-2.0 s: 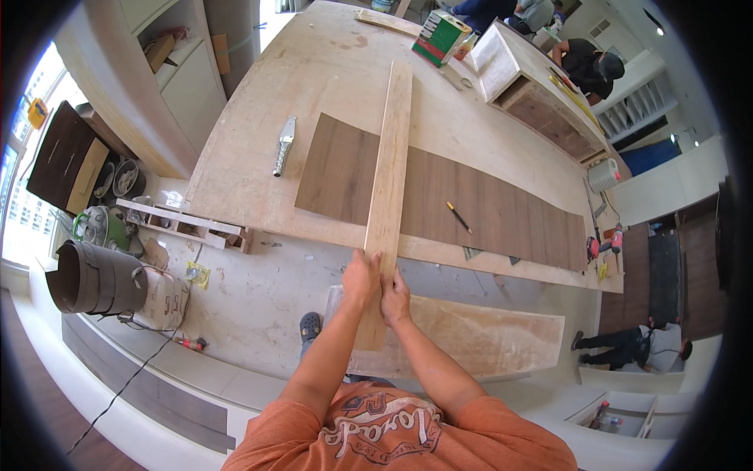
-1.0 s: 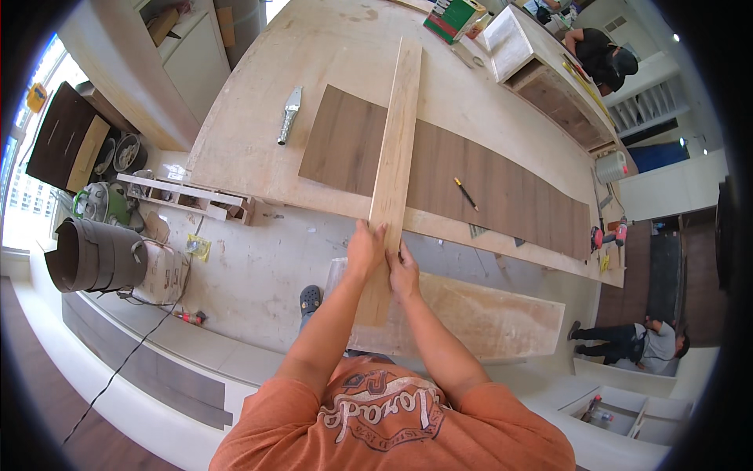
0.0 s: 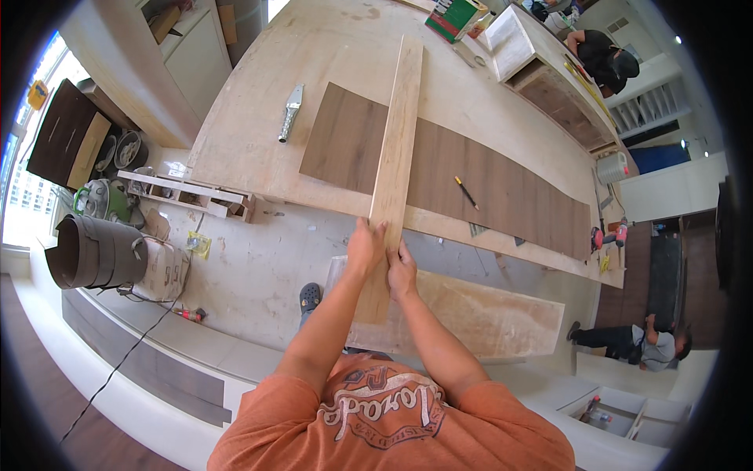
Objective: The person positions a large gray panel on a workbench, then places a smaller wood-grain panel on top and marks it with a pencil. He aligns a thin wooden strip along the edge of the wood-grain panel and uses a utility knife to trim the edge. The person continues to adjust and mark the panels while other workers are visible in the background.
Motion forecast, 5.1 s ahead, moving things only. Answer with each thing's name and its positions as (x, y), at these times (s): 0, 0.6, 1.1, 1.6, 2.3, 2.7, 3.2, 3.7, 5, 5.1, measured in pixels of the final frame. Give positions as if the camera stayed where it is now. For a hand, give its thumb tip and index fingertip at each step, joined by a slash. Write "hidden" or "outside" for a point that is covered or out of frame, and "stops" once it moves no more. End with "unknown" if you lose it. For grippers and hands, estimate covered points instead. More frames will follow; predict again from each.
silver cutting knife: (291, 113) (291, 113) (291, 113) (291, 113) (291, 113) (291, 113) (290, 108) (347, 111) (379, 122) (380, 121)
right hand: (392, 245)/(393, 232) (390, 245)/(393, 232) (392, 245)/(405, 230) (391, 164)/(403, 150) (394, 171)/(410, 157) (389, 170)/(405, 155) (388, 152)/(397, 141) stops

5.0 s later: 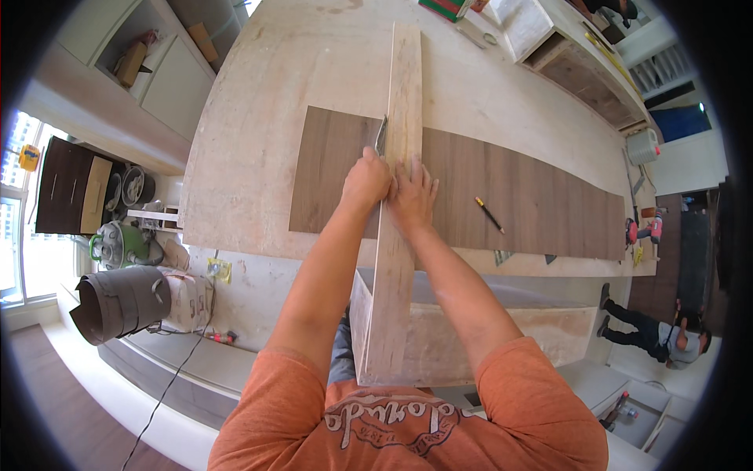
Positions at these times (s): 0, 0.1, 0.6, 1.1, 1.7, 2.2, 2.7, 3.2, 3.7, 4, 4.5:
silver cutting knife: (379, 141) (379, 140) (376, 147) (373, 205) (369, 265) (376, 141) (381, 139) (379, 150) (370, 260) (326, 219) (251, 190)
left hand: (382, 158)/(370, 161) (382, 158)/(369, 161) (379, 169)/(366, 171) (375, 229)/(362, 231) (371, 300)/(361, 297) (376, 163)/(367, 161) (383, 156)/(372, 158) (383, 174)/(371, 173) (368, 283)/(358, 286) (324, 251)/(316, 241) (306, 190)/(295, 179)

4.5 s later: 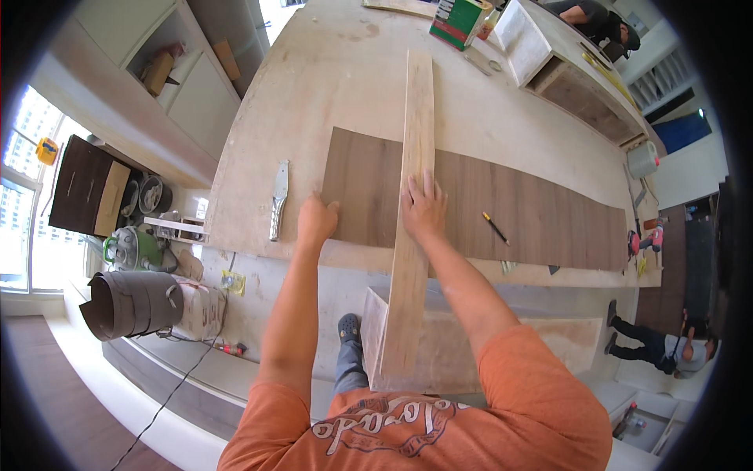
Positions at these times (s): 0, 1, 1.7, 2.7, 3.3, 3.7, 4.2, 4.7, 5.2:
long pale wooden strip: (414, 212) (424, 212) (403, 217) (324, 157) stops
long brown wood-grain laminate sheet: (488, 211) (488, 211) (488, 211) (488, 211) (488, 211) (488, 211) (531, 224) (533, 216) (533, 216)
small wood-grain laminate offcut: (362, 188) (331, 114) (309, 113) stops
yellow and black pencil: (495, 228) (495, 228) (495, 228) (495, 228) (494, 230) (408, 164) (341, 204) stops
left hand: (332, 202)/(322, 193) (300, 140)/(295, 139) (374, 312)/(374, 314) (408, 257)/(411, 243) (483, 228)/(483, 226) (401, 173)/(400, 160) (396, 204)/(385, 203) (388, 277)/(386, 269) (367, 394)/(366, 389)
right hand: (405, 194)/(412, 178) (415, 197)/(422, 182) (433, 232)/(435, 220) (474, 372)/(490, 368) unknown

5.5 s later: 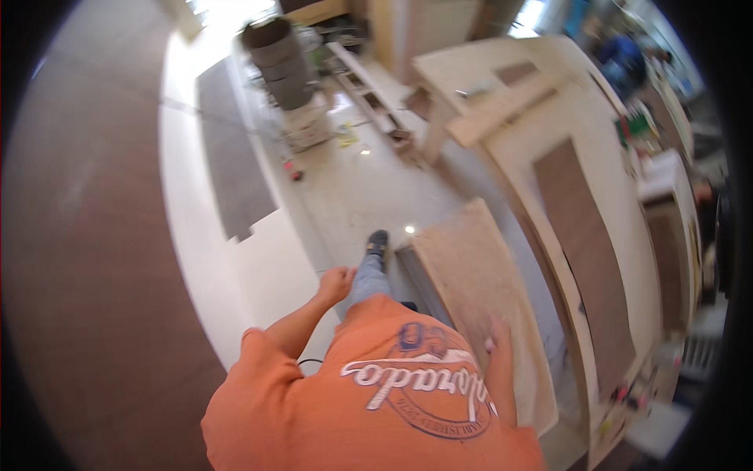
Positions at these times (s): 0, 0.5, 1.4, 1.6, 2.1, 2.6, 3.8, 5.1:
long brown wood-grain laminate sheet: (588, 265) (588, 265) (613, 267) (609, 268) (568, 245) (503, 307) (480, 349) (476, 330)
left hand: (354, 270)/(347, 278) (483, 191)/(482, 192) (592, 138)/(590, 145) (586, 136)/(582, 141) (514, 137)/(515, 147) (445, 188)/(449, 194) (466, 293)/(499, 285) (414, 286)/(441, 294)
right hand: (487, 316)/(495, 313) (491, 365)/(492, 362) (539, 369)/(535, 365) (590, 336)/(578, 330) (579, 318)/(574, 319) (517, 398)/(516, 398) (556, 396)/(565, 411) (495, 426)/(498, 422)

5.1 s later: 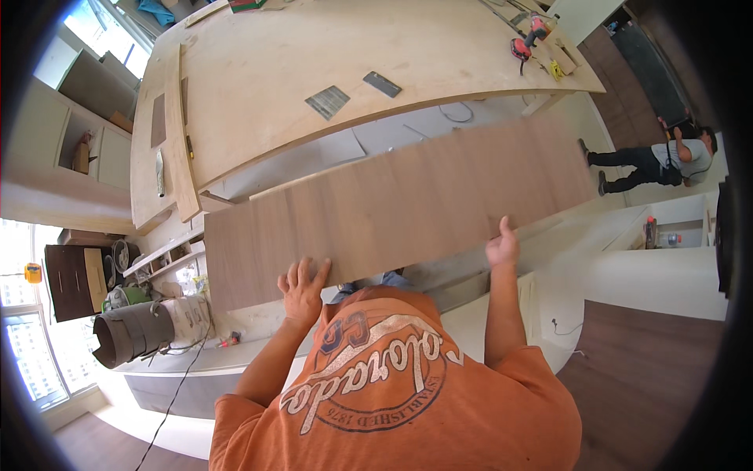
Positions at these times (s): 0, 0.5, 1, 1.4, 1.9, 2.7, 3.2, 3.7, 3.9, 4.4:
long brown wood-grain laminate sheet: (400, 208) (384, 230) (389, 222) (422, 186) (417, 217) (400, 218) (425, 212) (432, 208) (454, 211) (423, 204)
left hand: (313, 288)/(326, 264) (335, 298)/(328, 269) (280, 310)/(268, 309) (270, 269)/(271, 258) (315, 285)/(317, 282) (309, 287)/(311, 285) (337, 298)/(322, 274) (308, 295)/(309, 268) (269, 278)/(274, 269) (275, 219)/(267, 211)
right hand: (506, 218)/(505, 210) (479, 241)/(477, 246) (485, 238)/(483, 242) (533, 189)/(530, 185) (505, 221)/(502, 222) (501, 215)/(498, 217) (505, 235)/(509, 213) (520, 216)/(513, 205) (548, 184)/(546, 179) (506, 146)/(502, 137)

